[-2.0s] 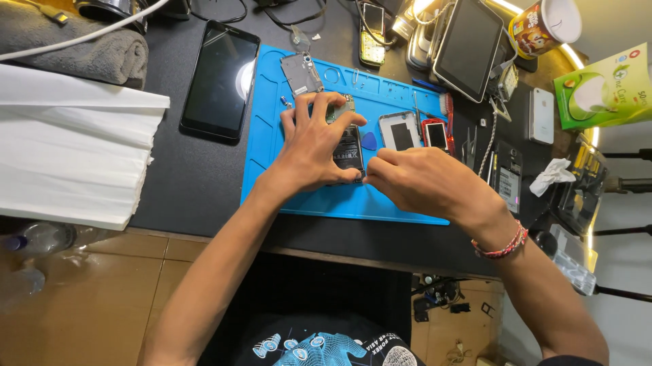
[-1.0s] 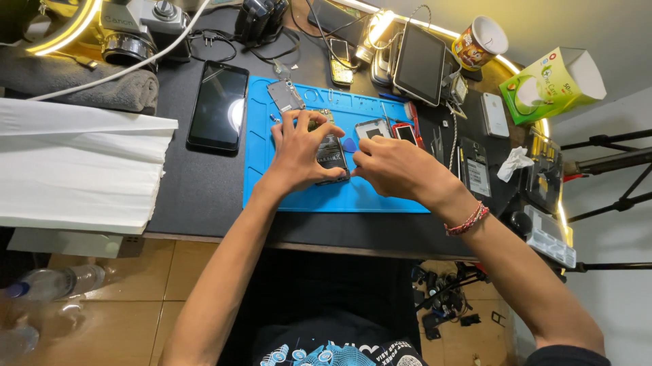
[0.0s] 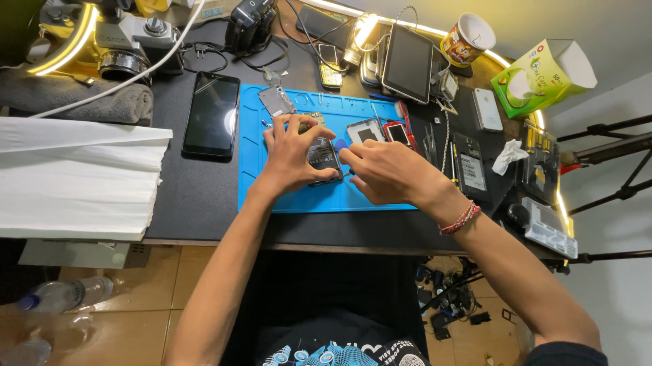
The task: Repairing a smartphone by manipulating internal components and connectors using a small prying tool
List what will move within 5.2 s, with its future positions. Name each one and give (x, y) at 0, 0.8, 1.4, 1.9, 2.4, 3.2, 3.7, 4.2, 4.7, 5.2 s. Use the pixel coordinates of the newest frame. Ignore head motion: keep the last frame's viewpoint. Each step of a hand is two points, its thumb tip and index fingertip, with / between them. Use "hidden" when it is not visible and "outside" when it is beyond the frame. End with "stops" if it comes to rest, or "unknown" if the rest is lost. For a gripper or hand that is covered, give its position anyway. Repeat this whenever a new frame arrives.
right hand: (353, 179)/(353, 164) (368, 168)/(351, 172) (355, 179)/(357, 165) (358, 171)/(348, 161) (351, 174)/(350, 169) (347, 177)/(352, 170) (354, 179)/(356, 165) (362, 169)/(355, 160) (360, 176)/(355, 163) (353, 169)/(349, 173)

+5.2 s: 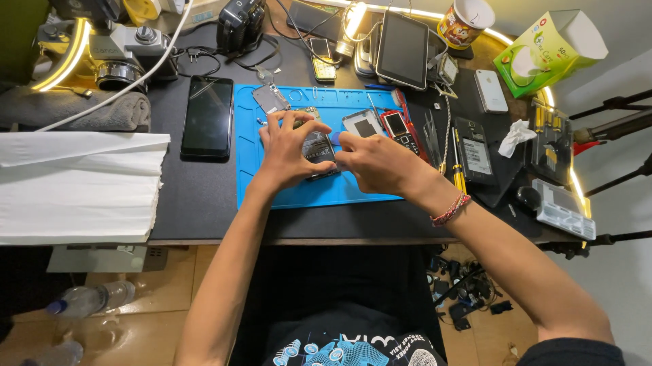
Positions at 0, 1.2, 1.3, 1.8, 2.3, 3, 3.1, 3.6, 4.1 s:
blue-handled precision screwdriver: hidden hidden hidden hidden hidden (385, 141) (384, 138) (377, 129) (373, 114)
right hand: (348, 160)/(344, 164) (353, 162)/(351, 166) (350, 163)/(350, 168) (345, 161)/(349, 154) (352, 162)/(348, 157) (379, 135)/(378, 142) (380, 135)/(378, 139) (370, 133)/(370, 123) (367, 115)/(369, 109)

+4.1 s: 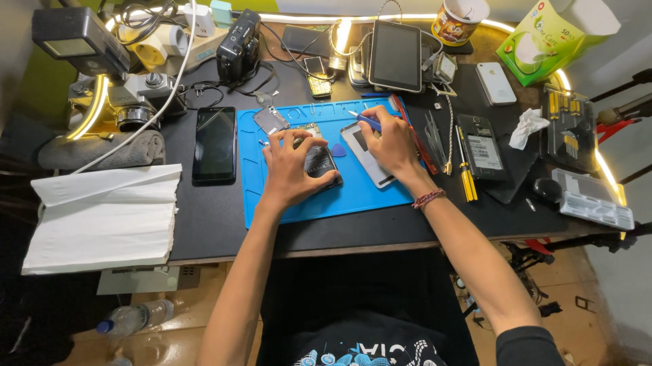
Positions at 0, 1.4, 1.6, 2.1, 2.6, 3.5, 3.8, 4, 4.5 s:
blue-handled precision screwdriver: (368, 121) (382, 99) (383, 100) (388, 97) (386, 103) (388, 107) (381, 115) (369, 131) (357, 139)
left hand: (334, 175)/(325, 148) (338, 113)/(343, 106) (338, 113)/(342, 106) (349, 102)/(349, 93) (352, 95)/(352, 91) (349, 99)/(346, 80) (320, 102)/(318, 80) (323, 137)/(313, 98) (327, 180)/(315, 115)
right hand: (361, 123)/(364, 117) (375, 98)/(374, 94) (375, 98)/(375, 95) (376, 97)/(375, 91) (375, 103)/(373, 99) (379, 104)/(375, 105) (373, 114)/(370, 113) (363, 134)/(359, 131) (347, 145)/(344, 142)

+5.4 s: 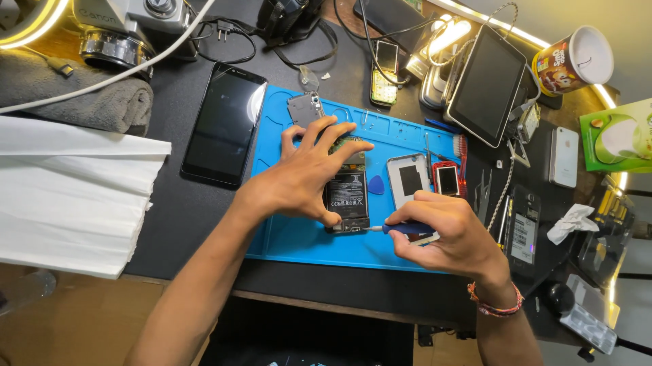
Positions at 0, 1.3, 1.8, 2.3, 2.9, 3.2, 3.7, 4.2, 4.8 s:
blue-handled precision screwdriver: (402, 229) (394, 219) (392, 219) (382, 217) (368, 220) (365, 220) hidden hidden hidden
left hand: (336, 226)/(364, 150) (354, 222)/(361, 151) stops
right hand: (391, 227)/(392, 227) (385, 221)/(388, 217) (384, 220)/(387, 219) (381, 224)/(387, 213) (388, 218)/(385, 226) (391, 206)/(383, 218) (394, 220)/(382, 233) (392, 221)/(376, 235) (415, 219)/(384, 219)

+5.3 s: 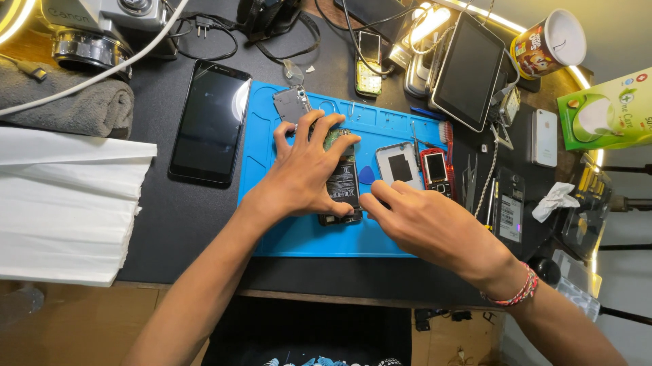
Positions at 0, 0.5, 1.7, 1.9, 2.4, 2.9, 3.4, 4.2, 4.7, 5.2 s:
blue-handled precision screwdriver: hidden (365, 210) (375, 211) (377, 212) (380, 214) (375, 215) hidden hidden hidden (364, 214)
left hand: (349, 216)/(352, 140) (349, 217)/(353, 140) (361, 220)/(364, 182) (379, 217)/(366, 201) (384, 224)/(372, 209) (363, 214)/(379, 204) (349, 219)/(361, 152) (348, 220)/(360, 158) stops
right hand: (393, 204)/(384, 213) (390, 212)/(382, 221) (376, 216)/(382, 207) (373, 220)/(373, 203) (376, 216)/(397, 218) (378, 217)/(397, 220) (378, 207)/(384, 212) (396, 208)/(387, 216) (393, 213)/(380, 219) (374, 217)/(379, 220)

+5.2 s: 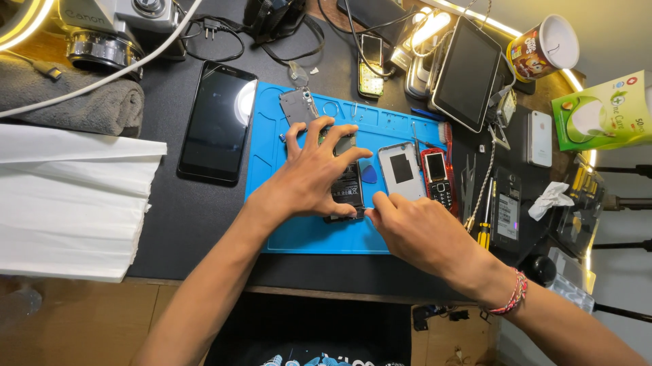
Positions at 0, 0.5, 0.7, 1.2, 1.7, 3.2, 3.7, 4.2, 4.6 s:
right hand: (378, 213)/(383, 215) (397, 212)/(390, 218) (384, 213)/(386, 219) (395, 213)/(391, 220) (390, 212)/(386, 213) (399, 214)/(388, 222) (377, 202)/(390, 209) (389, 211)/(384, 220) (380, 206)/(383, 210)

